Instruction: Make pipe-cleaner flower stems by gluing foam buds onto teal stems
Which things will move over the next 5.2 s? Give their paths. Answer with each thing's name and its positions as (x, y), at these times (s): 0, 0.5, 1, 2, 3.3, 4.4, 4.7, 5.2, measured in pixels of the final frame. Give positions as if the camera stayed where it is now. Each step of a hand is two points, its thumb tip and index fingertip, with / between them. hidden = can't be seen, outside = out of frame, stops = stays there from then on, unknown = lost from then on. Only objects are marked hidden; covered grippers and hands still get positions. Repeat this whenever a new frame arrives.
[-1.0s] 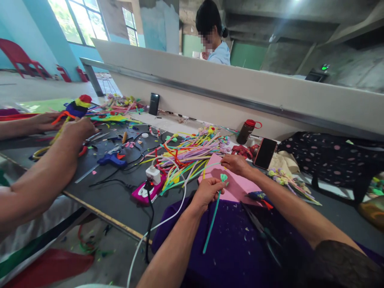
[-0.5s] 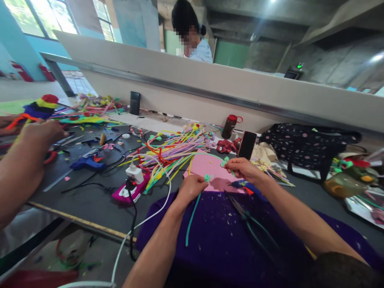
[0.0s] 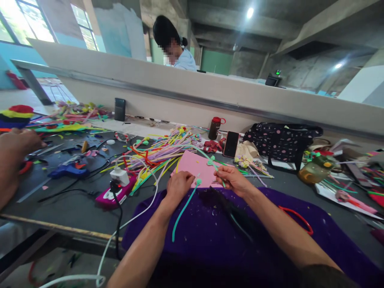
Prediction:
mint green pipe cleaner: (211, 162) (196, 172) (192, 186) (190, 194) (190, 197) (197, 199) (195, 200) (193, 202)
scissors with red and yellow handles: (287, 214) (287, 214) (287, 214) (287, 214) hidden (246, 176) (235, 177) (226, 175)
left hand: (195, 177)/(195, 179) (198, 165)/(200, 165) (191, 164)/(195, 162) (200, 169)/(204, 169) (202, 172)/(207, 174) (209, 179)/(213, 181) (210, 180)/(214, 182) (209, 182)/(213, 185)
right hand: (217, 172)/(215, 176) (207, 192)/(210, 198) (203, 210)/(205, 215) (232, 223)/(233, 204) unknown

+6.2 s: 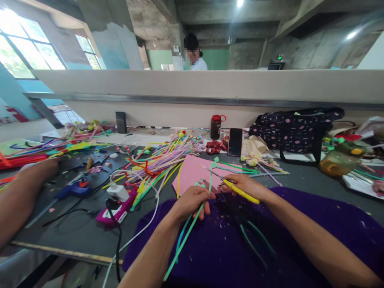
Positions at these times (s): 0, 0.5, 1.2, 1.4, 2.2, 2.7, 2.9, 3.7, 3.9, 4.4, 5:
mint green pipe cleaner: (195, 220) (195, 224) (194, 228) (193, 231) (194, 232) (190, 237) (190, 236) (199, 228) (198, 228) (191, 238) (207, 242)
scissors with red and yellow handles: (228, 183) (229, 191) (230, 193) (230, 195) (230, 197) (231, 197) (233, 193) (232, 191) (231, 191) (231, 199) (229, 195)
left hand: (213, 194)/(216, 201) (213, 200)/(217, 206) (212, 203)/(216, 210) (213, 204)/(216, 212) (215, 207)/(214, 217) (215, 208)/(214, 218) (214, 203)/(215, 212) (217, 200)/(220, 193) (217, 200)/(221, 197) (217, 209)/(215, 217) (218, 209)/(217, 218)
right hand: (223, 188)/(223, 188) (226, 193)/(227, 195) (228, 196)/(229, 194) (230, 197)/(230, 195) (232, 197)/(233, 195) (234, 197)/(232, 192) (233, 196)/(231, 188) (228, 202)/(225, 188) (227, 200)/(225, 189) (227, 204)/(227, 200) (226, 199)/(226, 197)

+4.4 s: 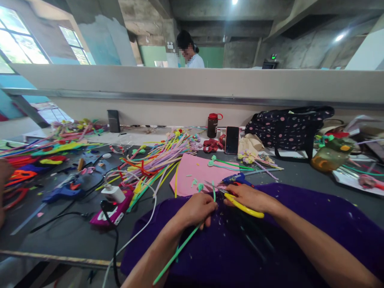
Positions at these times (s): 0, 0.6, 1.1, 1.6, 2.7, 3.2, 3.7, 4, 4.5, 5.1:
mint green pipe cleaner: (190, 237) (206, 240) (206, 230) (204, 228) (208, 236) (206, 221) (206, 219) (206, 220) (205, 222) (206, 224)
scissors with red and yellow handles: (229, 197) (227, 193) (230, 191) (229, 194) (225, 195) (232, 185) (232, 192) (231, 193) stops
left hand: (216, 207)/(214, 215) (216, 207)/(216, 216) (213, 192)/(216, 191) (215, 198)/(215, 202) (215, 208)/(214, 216) (213, 196)/(214, 202) (214, 194)/(214, 202) (215, 195)/(214, 202) (214, 196)/(213, 204) (214, 200)/(212, 209)
right hand: (225, 201)/(225, 198) (224, 197)/(224, 195) (228, 200)/(223, 187) (227, 205)/(223, 188) (221, 200)/(222, 200) (228, 193)/(226, 184) (230, 203)/(226, 189) (229, 203)/(225, 189) (228, 202)/(224, 191) (225, 199)/(225, 197)

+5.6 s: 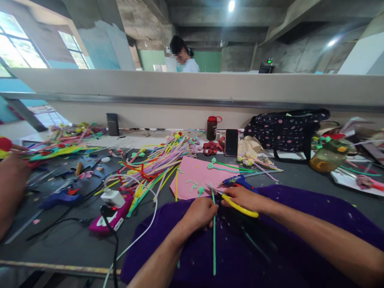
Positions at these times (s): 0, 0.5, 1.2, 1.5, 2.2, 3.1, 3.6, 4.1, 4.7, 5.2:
mint green pipe cleaner: (214, 230) (211, 220) (210, 218) (210, 218) (215, 221) (209, 204) (212, 207) (212, 210) (216, 213) (216, 215)
scissors with red and yellow handles: (226, 198) (234, 189) (232, 199) (231, 199) (226, 197) (237, 188) (233, 197) (232, 198) (227, 199) (228, 198)
left hand: (216, 207)/(215, 219) (216, 199)/(215, 208) (216, 195)/(215, 205) (217, 197)/(215, 207) (217, 208)/(216, 221) (214, 194)/(215, 202) (217, 197)/(216, 206) (218, 198)/(217, 208) (219, 207)/(216, 221) (218, 208)/(217, 222)
right hand: (221, 203)/(223, 202) (230, 197)/(228, 191) (231, 209)/(226, 192) (229, 208)/(224, 194) (221, 201)/(223, 201) (234, 197)/(229, 186) (231, 207)/(227, 190) (229, 207)/(224, 192) (224, 203)/(225, 201) (225, 204)/(223, 200)

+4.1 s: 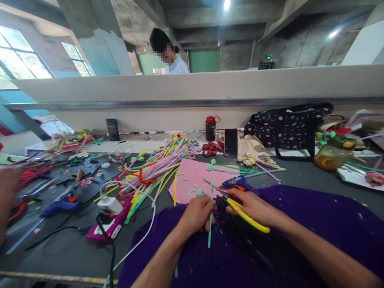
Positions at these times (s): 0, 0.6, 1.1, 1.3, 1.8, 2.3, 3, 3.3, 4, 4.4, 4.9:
mint green pipe cleaner: (211, 214) (216, 218) (215, 219) (212, 214) (211, 204) (212, 206) (216, 211) (217, 210) (214, 205) (209, 199) (210, 196)
scissors with red and yellow handles: (232, 202) (227, 202) (228, 201) (236, 195) (233, 200) (231, 202) (229, 202) (227, 202) (234, 195) (238, 192) (231, 199)
left hand: (217, 202)/(216, 212) (218, 211)/(216, 226) (218, 212)/(216, 227) (217, 207)/(217, 218) (215, 197)/(215, 207) (217, 200)/(216, 211) (219, 209)/(216, 222) (220, 210)/(219, 224) (217, 206)/(218, 216) (213, 194)/(215, 200) (216, 197)/(217, 203)
right hand: (229, 211)/(223, 195) (224, 207)/(225, 204) (225, 207)/(223, 203) (231, 202)/(229, 194) (231, 211)/(227, 193) (227, 214)/(223, 195) (226, 207)/(227, 202) (224, 205)/(225, 201) (230, 201)/(228, 193) (234, 200)/(230, 186) (227, 209)/(224, 192)

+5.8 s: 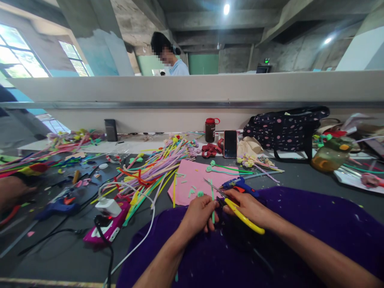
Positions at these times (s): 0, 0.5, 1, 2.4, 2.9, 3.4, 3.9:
left hand: (219, 203)/(218, 212) (218, 206)/(219, 212) (218, 208)/(217, 218) (215, 197)/(215, 201) (218, 200)/(216, 206) (218, 203)/(218, 210) (217, 208)/(219, 218)
right hand: (226, 210)/(221, 194) (226, 213)/(222, 196) (222, 207)/(223, 204) (231, 211)/(226, 192) (227, 215)/(222, 195) (225, 210)/(220, 198) (220, 210)/(217, 207)

